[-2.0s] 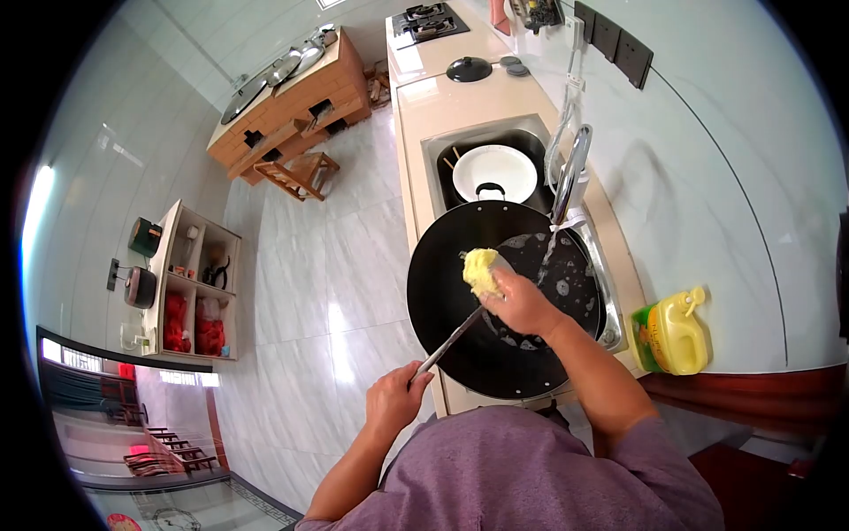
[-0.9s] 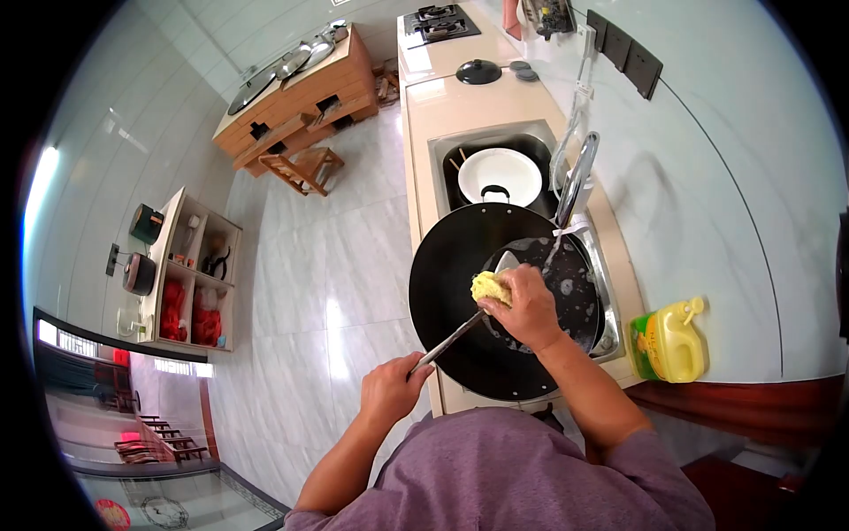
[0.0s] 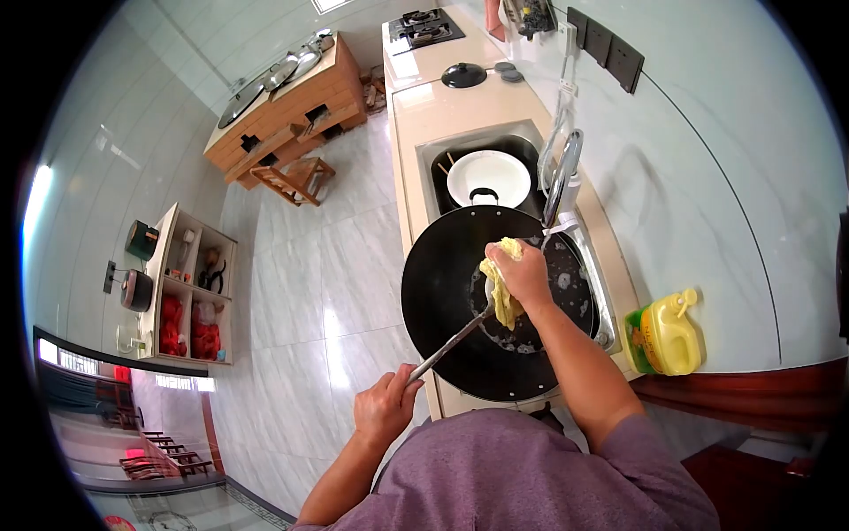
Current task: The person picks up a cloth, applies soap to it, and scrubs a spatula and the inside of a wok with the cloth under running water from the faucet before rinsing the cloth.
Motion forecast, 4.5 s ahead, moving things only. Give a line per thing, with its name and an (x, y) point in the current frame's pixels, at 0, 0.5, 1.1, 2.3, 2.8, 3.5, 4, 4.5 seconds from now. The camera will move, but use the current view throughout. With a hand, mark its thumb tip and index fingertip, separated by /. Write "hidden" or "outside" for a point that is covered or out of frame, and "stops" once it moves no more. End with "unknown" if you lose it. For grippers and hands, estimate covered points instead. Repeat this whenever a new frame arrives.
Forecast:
yellow dish cloth: (500, 279) (499, 280) (472, 303) (491, 290) (477, 293) (486, 271) (486, 273) (462, 273)
left hand: (420, 381)/(413, 371) (419, 383)/(414, 373) (423, 376)/(417, 368) (412, 378)/(406, 368) (412, 374)/(406, 366) (414, 376)/(408, 364) (437, 375)/(442, 371) (434, 376)/(438, 373)
right hand: (490, 249)/(497, 253) (490, 260)/(497, 258) (465, 318)/(481, 264) (478, 265)/(492, 269) (464, 299)/(487, 250) (488, 244)/(493, 241) (484, 262)/(492, 255) (475, 275)/(476, 271)

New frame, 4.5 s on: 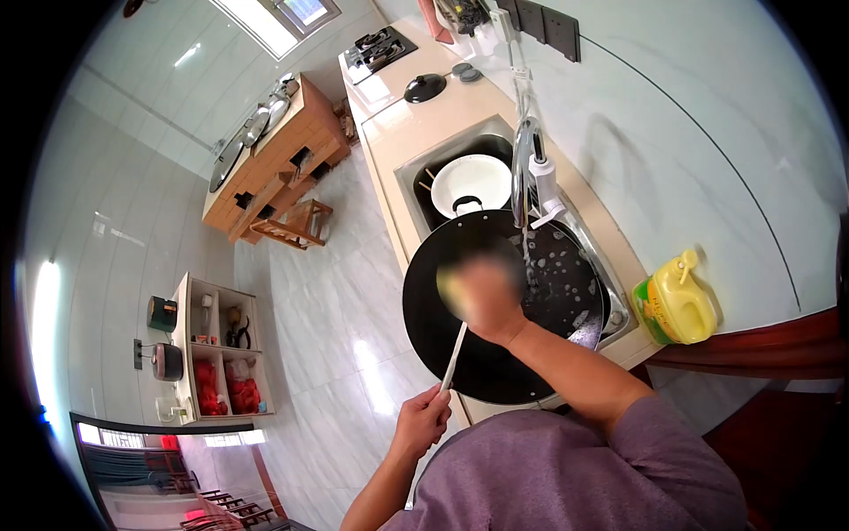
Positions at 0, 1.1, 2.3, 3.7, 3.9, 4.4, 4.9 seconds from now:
yellow dish cloth: (452, 289) (466, 287) (498, 279) (479, 267) (499, 257) (482, 300) (494, 294)
long metal spatula: (458, 345) (458, 344) (460, 347) (475, 346) (480, 345) stops
left hand: (446, 393)/(452, 388) (445, 394)/(450, 391) (429, 406)/(424, 394) (461, 402)/(474, 385) (462, 405)/(474, 387) (463, 398)/(481, 382) (464, 397)/(481, 382)
right hand: (466, 288)/(465, 284) (468, 296)/(467, 274) (485, 262)/(493, 262) (477, 268)/(481, 252) (497, 247)/(505, 248) (484, 301)/(478, 279) (496, 294)/(494, 281)

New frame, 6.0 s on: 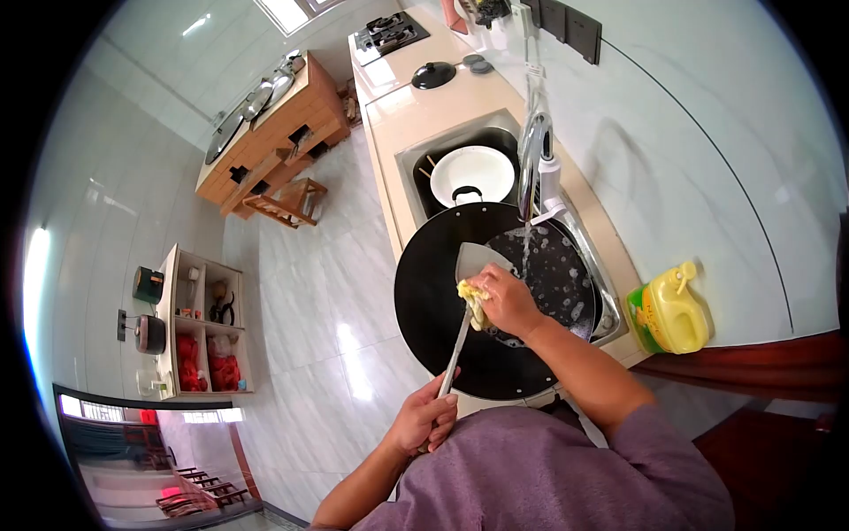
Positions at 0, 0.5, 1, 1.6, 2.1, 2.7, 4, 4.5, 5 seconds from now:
yellow dish cloth: (472, 300) (494, 272) (504, 268) (470, 260) (487, 271) (526, 305) (559, 343) (575, 319) (561, 332)
long metal spatula: (462, 335) (458, 331) (454, 339) (464, 336) (473, 320) (423, 201) (458, 182) (444, 201) (444, 201)
left hand: (455, 397)/(461, 371) (452, 398)/(457, 371) (446, 399)/(455, 378) (446, 381)/(461, 368) (453, 365)/(469, 351) (401, 247)/(399, 228) (467, 193)/(460, 180) (530, 396)/(540, 381) (555, 414)/(550, 401)
right hand: (483, 293)/(474, 285) (495, 279)/(500, 250) (496, 248)/(504, 243) (473, 264)/(471, 247) (490, 275)/(489, 262) (523, 298)/(522, 294) (574, 335)/(575, 329) (583, 314)/(583, 307) (568, 325)/(569, 318)

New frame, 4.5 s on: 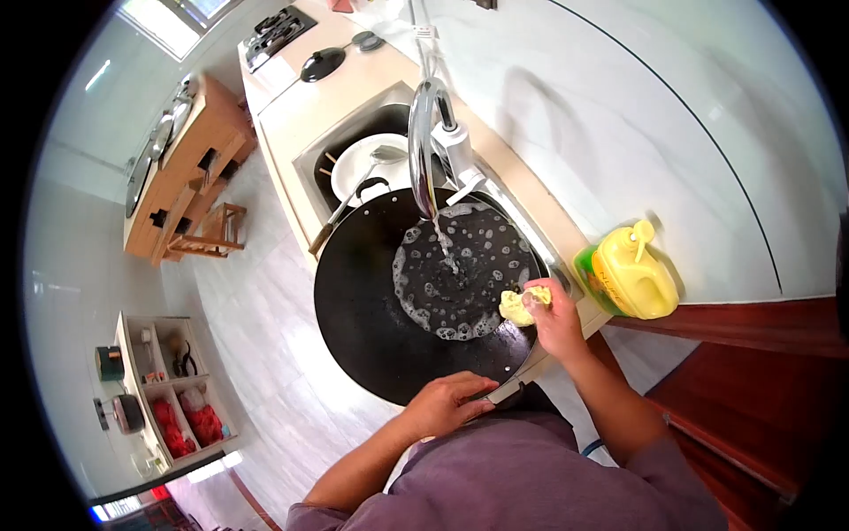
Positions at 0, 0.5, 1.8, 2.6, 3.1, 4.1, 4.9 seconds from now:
yellow dish cloth: (520, 305) (508, 322) (584, 407) (559, 350) (421, 265) (439, 276) (413, 353)
large black wok: (427, 297) (431, 298) (422, 363) (429, 327) (422, 325) (413, 308) (414, 311)
left hand: (489, 404)/(497, 384) (524, 408)/(515, 394) (492, 507)/(471, 507) (354, 443)/(347, 429) (312, 375)/(306, 366) (286, 334)/(286, 326) (278, 332)/(296, 330)
right hand: (528, 298)/(527, 289) (514, 313)/(514, 303) (598, 399)/(600, 387) (562, 330)/(563, 314) (418, 266)/(422, 255) (429, 297)/(432, 285) (399, 342)/(401, 331)

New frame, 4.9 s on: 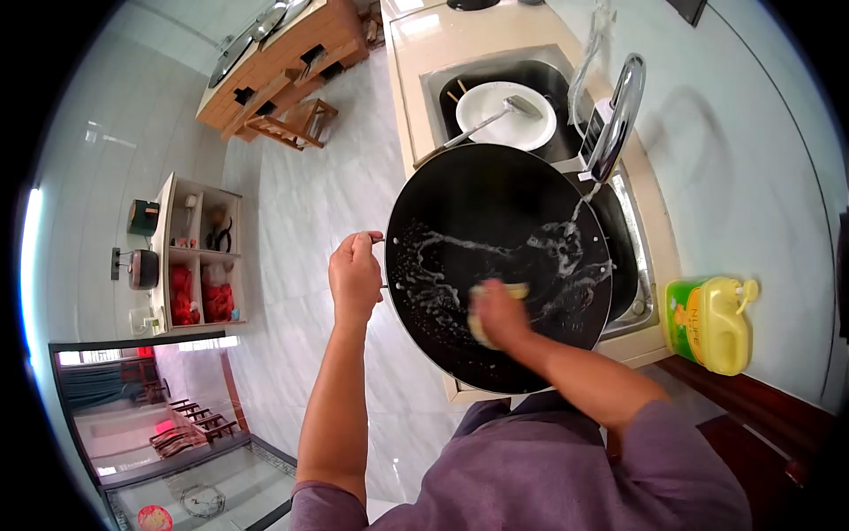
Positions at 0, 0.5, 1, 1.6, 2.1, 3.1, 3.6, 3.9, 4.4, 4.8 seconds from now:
yellow dish cloth: (486, 311) (505, 320) (399, 263) (566, 293) (482, 325) (490, 247) (483, 251) (551, 190) (460, 168) (578, 220)
large black wok: (497, 268) (495, 269) (495, 272) (500, 270) (495, 264) (497, 252) (494, 251) (493, 257) stops
right hand: (477, 293)/(482, 284) (492, 318)/(496, 313) (402, 238)/(412, 237) (574, 311)/(567, 301) (473, 330)/(468, 315) (482, 259)/(483, 232) (476, 261)/(478, 237) (532, 219)/(533, 189) (450, 189)/(450, 158) (556, 248)/(561, 219)

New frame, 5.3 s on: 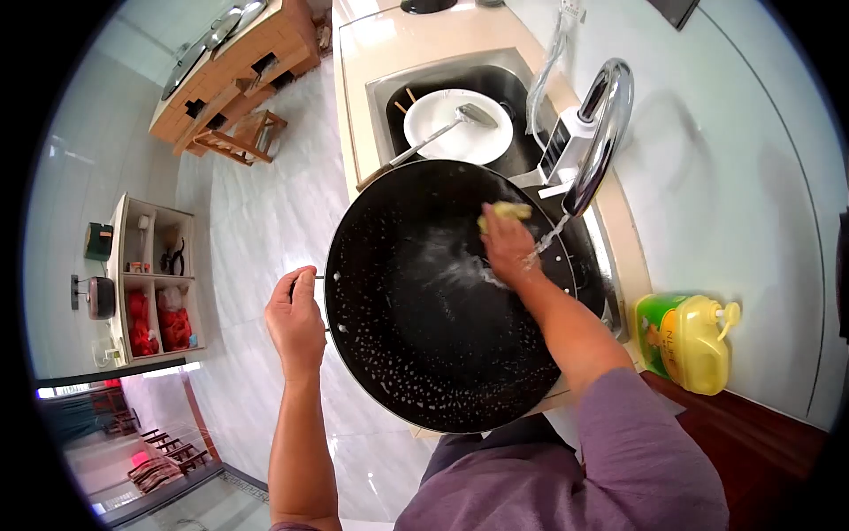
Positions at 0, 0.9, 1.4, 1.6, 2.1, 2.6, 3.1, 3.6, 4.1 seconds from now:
yellow dish cloth: (504, 215) (537, 274) (442, 293) (482, 279) (489, 276) (496, 234) (369, 232) (530, 212) (551, 322)
right hand: (483, 242)/(487, 210) (511, 304)/(517, 274) (446, 267)/(435, 265) (483, 256)/(474, 252) (492, 291)/(496, 274) (510, 272)/(499, 238) (372, 275)/(371, 237) (525, 241)/(534, 209) (558, 343)/(552, 320)

